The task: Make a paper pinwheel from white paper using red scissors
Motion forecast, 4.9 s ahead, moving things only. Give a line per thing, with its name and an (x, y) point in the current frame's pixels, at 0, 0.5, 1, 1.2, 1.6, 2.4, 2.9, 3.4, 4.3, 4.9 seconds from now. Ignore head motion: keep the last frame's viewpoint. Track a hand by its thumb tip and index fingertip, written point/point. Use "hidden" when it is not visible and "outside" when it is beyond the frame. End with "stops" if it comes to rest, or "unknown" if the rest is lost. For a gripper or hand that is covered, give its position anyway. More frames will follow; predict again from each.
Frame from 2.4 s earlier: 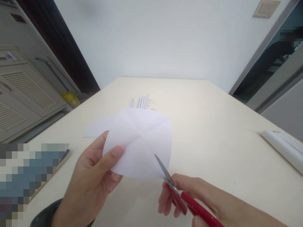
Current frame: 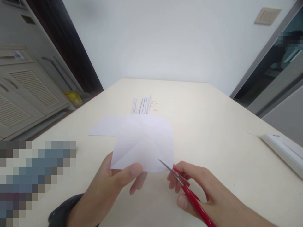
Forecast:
creased white paper square: (144, 143) (148, 138) (148, 135) (147, 134) (148, 134) (150, 134) stops
left hand: (145, 160)/(148, 159) (145, 154)/(144, 172) (145, 156)/(141, 169) (145, 156)/(141, 170) (144, 157)/(142, 166) (146, 157)/(145, 168) (148, 155)/(147, 164) (148, 157)/(146, 167) (146, 155)/(144, 168) (150, 157)/(147, 171)
right hand: (170, 204)/(171, 192) (178, 207)/(166, 200) (181, 201)/(167, 200) (180, 200)/(168, 200) (180, 196)/(170, 200) (181, 204)/(170, 201) (179, 205)/(174, 201) (178, 204)/(172, 199) (180, 188)/(175, 201) (181, 188)/(174, 202)

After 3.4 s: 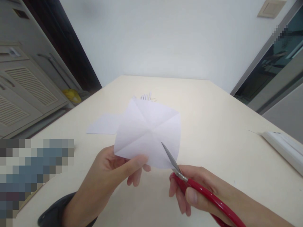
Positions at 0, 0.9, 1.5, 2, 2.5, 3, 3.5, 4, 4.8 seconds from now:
creased white paper square: (149, 132) (148, 132) (150, 132) (152, 133) (152, 133) (153, 134) stops
left hand: (147, 155)/(145, 165) (145, 153)/(143, 166) (149, 155)/(146, 169) (148, 155)/(146, 172) (150, 154)/(148, 172) (151, 156)/(149, 173) (152, 157)/(148, 175) (153, 158)/(151, 174) (152, 160)/(150, 175)
right hand: (178, 203)/(171, 198) (180, 187)/(175, 199) (181, 186)/(173, 200) (182, 188)/(173, 199) (180, 186)/(173, 199) (181, 189)/(174, 200) (181, 189)/(172, 200) (178, 187)/(172, 200) (180, 186)/(172, 201)

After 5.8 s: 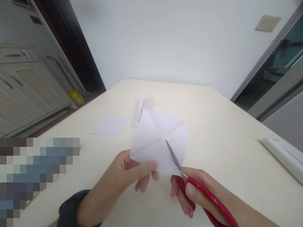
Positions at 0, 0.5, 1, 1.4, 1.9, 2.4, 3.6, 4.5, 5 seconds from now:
right hand: (181, 188)/(172, 199) (182, 188)/(174, 202) (182, 190)/(173, 201) (181, 189)/(174, 200) (181, 188)/(173, 201) (183, 186)/(173, 204) (184, 184)/(177, 206) (182, 187)/(180, 209) (182, 185)/(184, 212)

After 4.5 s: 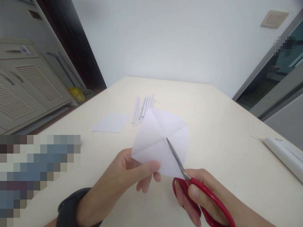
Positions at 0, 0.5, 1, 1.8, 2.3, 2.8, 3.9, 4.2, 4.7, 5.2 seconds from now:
creased white paper square: (161, 140) (161, 140) (160, 139) (160, 139) (153, 130) (166, 154) (143, 127) (161, 144) (164, 145) (166, 144)
red-handled scissors: (188, 182) (189, 182) (189, 181) (190, 181) (189, 185) (202, 150) (195, 188) (193, 186) (190, 183) (188, 184)
left hand: (162, 162)/(158, 180) (161, 162)/(157, 178) (160, 160)/(158, 173) (159, 160)/(158, 172) (152, 148)/(145, 163) (159, 170)/(155, 183) (143, 149)/(140, 165) (158, 168)/(157, 176) (162, 169)/(161, 179) (163, 170)/(162, 182)
right hand: (184, 186)/(181, 208) (183, 185)/(185, 211) (183, 181)/(186, 213) (190, 182)/(194, 217) (188, 192)/(191, 217) (197, 148)/(200, 176) (203, 197)/(195, 216) (201, 194)/(198, 221) (197, 204)/(170, 202) (196, 191)/(164, 194)

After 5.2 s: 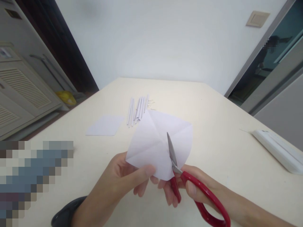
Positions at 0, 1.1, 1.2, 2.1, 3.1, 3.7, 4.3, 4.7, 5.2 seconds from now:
creased white paper square: (160, 143) (158, 140) (157, 140) (161, 147) (161, 146) (159, 145) (166, 157) (168, 165) (165, 155)
red-handled scissors: (181, 178) (183, 177) (183, 177) (184, 177) (182, 175) (181, 175) (201, 140) (204, 139) (203, 141)
left hand: (158, 168)/(157, 179) (157, 163)/(155, 174) (156, 163)/(155, 172) (161, 171)/(161, 183) (163, 170)/(161, 182) (159, 166)/(158, 177) (154, 171)/(153, 182) (160, 174)/(154, 182) (147, 146)/(149, 161)
right hand: (188, 183)/(160, 190) (184, 189)/(166, 191) (185, 187)/(165, 191) (185, 180)/(161, 191) (180, 181)/(162, 189) (180, 180)/(167, 192) (196, 137)/(192, 155) (190, 149)/(193, 150) (187, 155)/(192, 152)

